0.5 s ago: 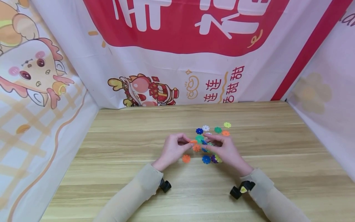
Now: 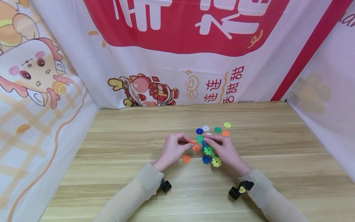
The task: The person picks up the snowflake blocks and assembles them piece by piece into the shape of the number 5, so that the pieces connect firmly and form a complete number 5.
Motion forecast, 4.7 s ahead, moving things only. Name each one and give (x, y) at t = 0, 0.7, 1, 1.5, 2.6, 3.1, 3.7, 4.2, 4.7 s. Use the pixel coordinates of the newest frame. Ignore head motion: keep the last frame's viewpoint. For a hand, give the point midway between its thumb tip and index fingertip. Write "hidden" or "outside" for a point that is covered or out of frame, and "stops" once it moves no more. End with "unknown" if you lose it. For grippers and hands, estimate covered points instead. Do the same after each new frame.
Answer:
multicolored snowflake block assembly: (208, 150) (206, 157) (206, 158) (207, 153) (210, 154) (211, 154) (211, 154) (210, 154) (208, 155)

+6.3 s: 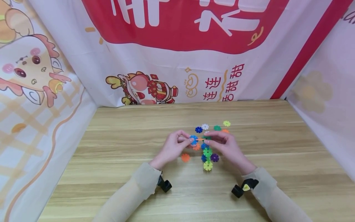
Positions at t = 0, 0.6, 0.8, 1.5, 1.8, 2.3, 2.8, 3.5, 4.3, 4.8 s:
multicolored snowflake block assembly: (207, 152) (212, 153) (213, 153) (212, 154) (212, 154) (212, 155) (213, 155) (213, 156) (211, 157) (210, 160)
orange snowflake block: (201, 139) (205, 140) (205, 140) (205, 141) (205, 142) (206, 142) (206, 142) (206, 143) (204, 143) (206, 146)
orange snowflake block: (185, 157) (185, 157) (185, 157) (185, 157) (186, 158) (186, 158) (187, 153) (189, 144) (190, 144) (191, 146)
left hand: (189, 139) (190, 143) (185, 151) (183, 158) (183, 158) (184, 157) (185, 153) (186, 145) (188, 145) (188, 146)
right hand: (202, 137) (203, 140) (203, 140) (202, 141) (202, 141) (203, 141) (203, 141) (204, 142) (201, 142) (197, 145)

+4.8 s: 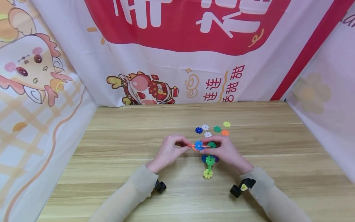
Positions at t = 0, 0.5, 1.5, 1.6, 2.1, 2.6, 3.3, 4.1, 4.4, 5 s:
multicolored snowflake block assembly: (210, 160) (212, 164) (213, 161) (214, 161) (218, 162) stops
blue snowflake block: (199, 146) (199, 149) (199, 148) (199, 148) (203, 148) (204, 147) stops
orange snowflake block: (191, 146) (192, 149) (193, 148) (193, 148) (197, 148) (197, 146) stops

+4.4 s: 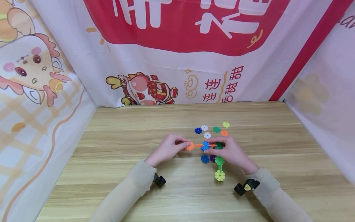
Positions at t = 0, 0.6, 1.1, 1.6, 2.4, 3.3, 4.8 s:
multicolored snowflake block assembly: (220, 160) (218, 161) (217, 161) (219, 158) (212, 133) (203, 121) (199, 118)
orange snowflake block: (212, 146) (212, 146) (211, 146) (210, 144) (198, 130) (190, 125) (186, 122)
blue snowflake block: (205, 146) (205, 146) (204, 146) (204, 145) (195, 136) (189, 131) (186, 128)
orange snowflake block: (199, 146) (198, 146) (198, 146) (198, 148) (193, 142) (189, 137) (186, 135)
white snowflake block: hidden hidden hidden hidden (226, 152) (226, 152) (216, 145)
right hand: (202, 146) (201, 146) (200, 147) (201, 145) (213, 142) (214, 126) (213, 146)

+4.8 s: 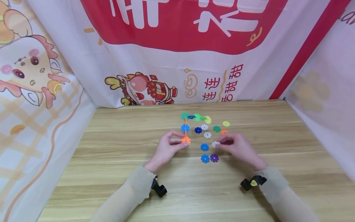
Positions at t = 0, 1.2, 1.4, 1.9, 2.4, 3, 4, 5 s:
white snowflake block: (216, 145) (196, 142) (195, 142) (196, 142) (197, 143) (195, 146) stops
purple snowflake block: (214, 158) (214, 158) (214, 158) (214, 158) (214, 158) (214, 158) (214, 158) (204, 145)
left hand: (183, 140) (185, 141) (185, 140) (186, 141) (191, 140) (190, 148) stops
right hand: (213, 145) (194, 142) (194, 142) (195, 143) (196, 143) (195, 145) (209, 157) (201, 142)

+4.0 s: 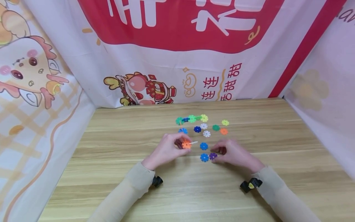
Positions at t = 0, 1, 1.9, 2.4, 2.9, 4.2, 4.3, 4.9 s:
multicolored snowflake block assembly: (192, 118) (194, 119) (198, 119) (197, 120) (194, 118) (179, 125) (178, 126) (170, 134)
orange snowflake block: (186, 145) (184, 144) (183, 145) (183, 144) (182, 143) (194, 147) (194, 148) (193, 151)
purple snowflake block: (213, 157) (202, 144) (198, 144) (197, 144) (197, 142) (200, 139) (200, 139) (196, 139)
left hand: (188, 146) (188, 145) (189, 145) (188, 146) (189, 143) (194, 137) (194, 137) (192, 141)
right hand: (208, 156) (200, 141) (197, 141) (195, 143) (195, 140) (199, 137) (199, 138) (200, 135)

